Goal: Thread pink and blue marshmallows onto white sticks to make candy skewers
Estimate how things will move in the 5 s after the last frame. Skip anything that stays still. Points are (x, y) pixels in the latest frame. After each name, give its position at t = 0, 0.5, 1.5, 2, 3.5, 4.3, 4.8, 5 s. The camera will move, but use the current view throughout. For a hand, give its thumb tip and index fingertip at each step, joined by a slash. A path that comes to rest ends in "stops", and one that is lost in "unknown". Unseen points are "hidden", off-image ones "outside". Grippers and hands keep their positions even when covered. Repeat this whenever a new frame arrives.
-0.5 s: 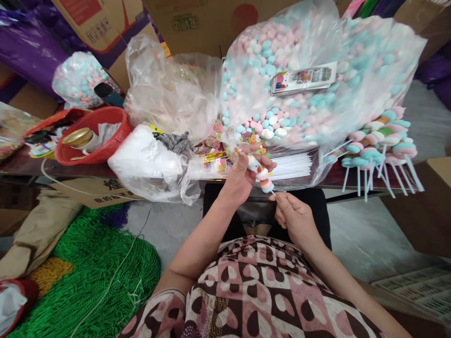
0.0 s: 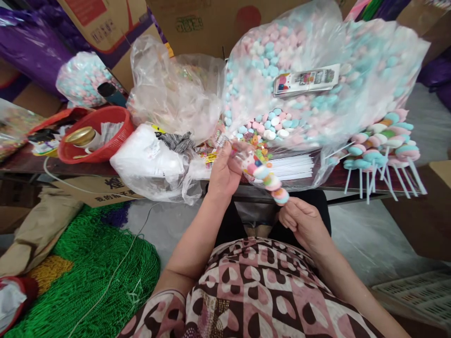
marshmallow candy skewer: (271, 181) (307, 149) (299, 143) (303, 142) (278, 181) stops
clear printed candy wrapper: (240, 156) (256, 163) (263, 168) (262, 170) (249, 161) (254, 162) stops
left hand: (230, 140)/(237, 142) (257, 155)/(256, 155) (269, 166)/(265, 165) (263, 163)/(256, 166) (245, 143)/(244, 149) (251, 143)/(249, 150) (254, 147)/(259, 149) (257, 146)/(266, 148)
right hand: (287, 201)/(283, 206) (285, 176)/(285, 170) (285, 173)/(281, 167) (289, 168)/(286, 163) (303, 208)/(296, 206) (297, 204)/(296, 201) (297, 201)/(292, 200) (293, 200)/(291, 199)

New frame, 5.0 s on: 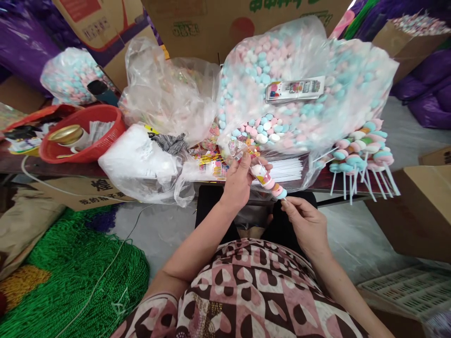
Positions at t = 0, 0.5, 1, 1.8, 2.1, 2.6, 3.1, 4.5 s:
marshmallow candy skewer: (267, 182) (263, 178) (267, 172) (256, 176) (255, 174) (256, 171) (265, 167) (257, 165)
clear printed candy wrapper: (249, 161) (251, 156) (264, 142) (243, 156) (242, 153) (247, 155) (261, 158) (255, 160)
left hand: (249, 149)/(258, 151) (254, 149)/(260, 154) (254, 158)/(260, 138) (249, 136)/(259, 134) (248, 134)/(251, 127) (263, 158)/(267, 149) (276, 168)/(280, 168) (265, 182)/(264, 193)
right hand: (283, 202)/(281, 200) (278, 204)/(272, 195) (270, 201)/(260, 199) (272, 205)/(269, 216) (275, 204)/(272, 197) (270, 198)/(264, 208) (272, 192)/(267, 202) (269, 194)/(264, 178)

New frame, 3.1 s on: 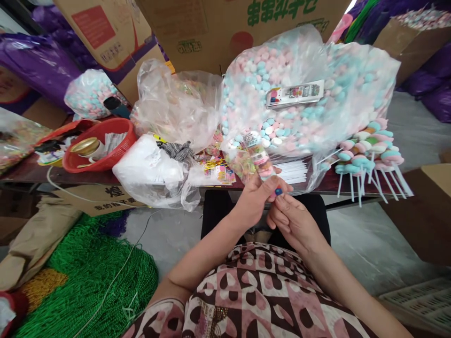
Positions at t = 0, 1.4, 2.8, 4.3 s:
marshmallow candy skewer: (266, 171) (259, 169) (256, 178) (181, 170)
clear printed candy wrapper: (262, 162) (257, 164) (257, 175) (179, 166)
left hand: (276, 172)/(281, 171) (267, 186)/(267, 196) (257, 193)/(255, 206) (185, 173)/(193, 177)
right hand: (274, 194)/(270, 204) (272, 197)/(267, 181) (244, 178)/(251, 165) (213, 162)/(214, 164)

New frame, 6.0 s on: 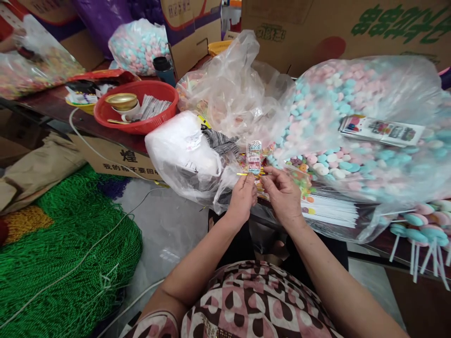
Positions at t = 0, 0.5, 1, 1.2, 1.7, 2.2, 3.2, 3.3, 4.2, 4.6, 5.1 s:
marshmallow candy skewer: (254, 163) (271, 167) (302, 193) (293, 181) (278, 175) (286, 177) (292, 181) (293, 181) (313, 203) (300, 190) (284, 192)
clear printed candy wrapper: (254, 158) (272, 163) (305, 188) (294, 176) (278, 172) (288, 171) (295, 175) (296, 177) (318, 197) (304, 186) (286, 185)
gold twist tie: (250, 174) (265, 182) (288, 215) (287, 201) (283, 192) (283, 195) (286, 196) (285, 198) (300, 221) (289, 206) (281, 211)
right hand: (263, 175)/(262, 168) (272, 183)/(270, 187) (295, 207)/(283, 197) (289, 197)/(282, 202) (294, 196)/(288, 197) (290, 199)/(287, 196) (291, 198)/(287, 201) (289, 200)/(284, 202) (300, 217)/(294, 217) (289, 206)/(290, 211) (288, 205)/(284, 210)

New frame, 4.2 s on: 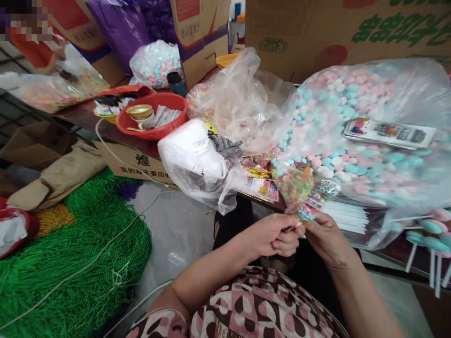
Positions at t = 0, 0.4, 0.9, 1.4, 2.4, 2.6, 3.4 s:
marshmallow candy skewer: (313, 204) (301, 192) (284, 192) (288, 221) (293, 195) (301, 219) (388, 267)
clear printed candy wrapper: (317, 198) (304, 187) (285, 186) (282, 226) (290, 187) (298, 222) (383, 266)
gold twist tie: (300, 222) (290, 208) (281, 211) (318, 200) (300, 218) (318, 228) (404, 275)
left hand: (303, 218)/(298, 233) (291, 201)/(288, 218) (277, 184)/(287, 174) (268, 199)/(287, 207) (293, 193)/(294, 172) (303, 203)/(321, 195) (360, 258)/(387, 258)
right hand: (300, 218)/(295, 218) (290, 207)/(292, 213) (288, 206)/(285, 211) (318, 195)/(310, 195) (305, 211)/(302, 218) (314, 205)/(309, 211) (417, 280)/(391, 269)

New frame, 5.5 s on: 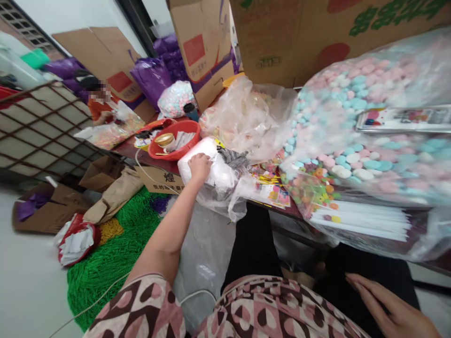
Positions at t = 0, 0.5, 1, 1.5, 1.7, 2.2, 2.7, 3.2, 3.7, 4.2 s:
white candy stick: hidden hidden hidden hidden hidden hidden (339, 208) (362, 204) (400, 201) (356, 198)
left hand: (211, 161)/(211, 159) (211, 153)/(211, 152) (216, 154)/(214, 157) (213, 154)/(210, 156) (212, 157)/(211, 157) (214, 155)/(212, 158) (215, 151)/(214, 144) (264, 184)/(267, 184) (302, 184)/(309, 181) (302, 180)/(304, 179)
right hand: (357, 289)/(346, 279) (357, 284)/(344, 277) (353, 285)/(342, 275) (373, 246)/(360, 237) (359, 219)/(350, 213) (344, 214)/(340, 209) (348, 211)/(342, 210) (361, 207)/(358, 204) (407, 186)/(394, 179) (356, 197)/(343, 191)

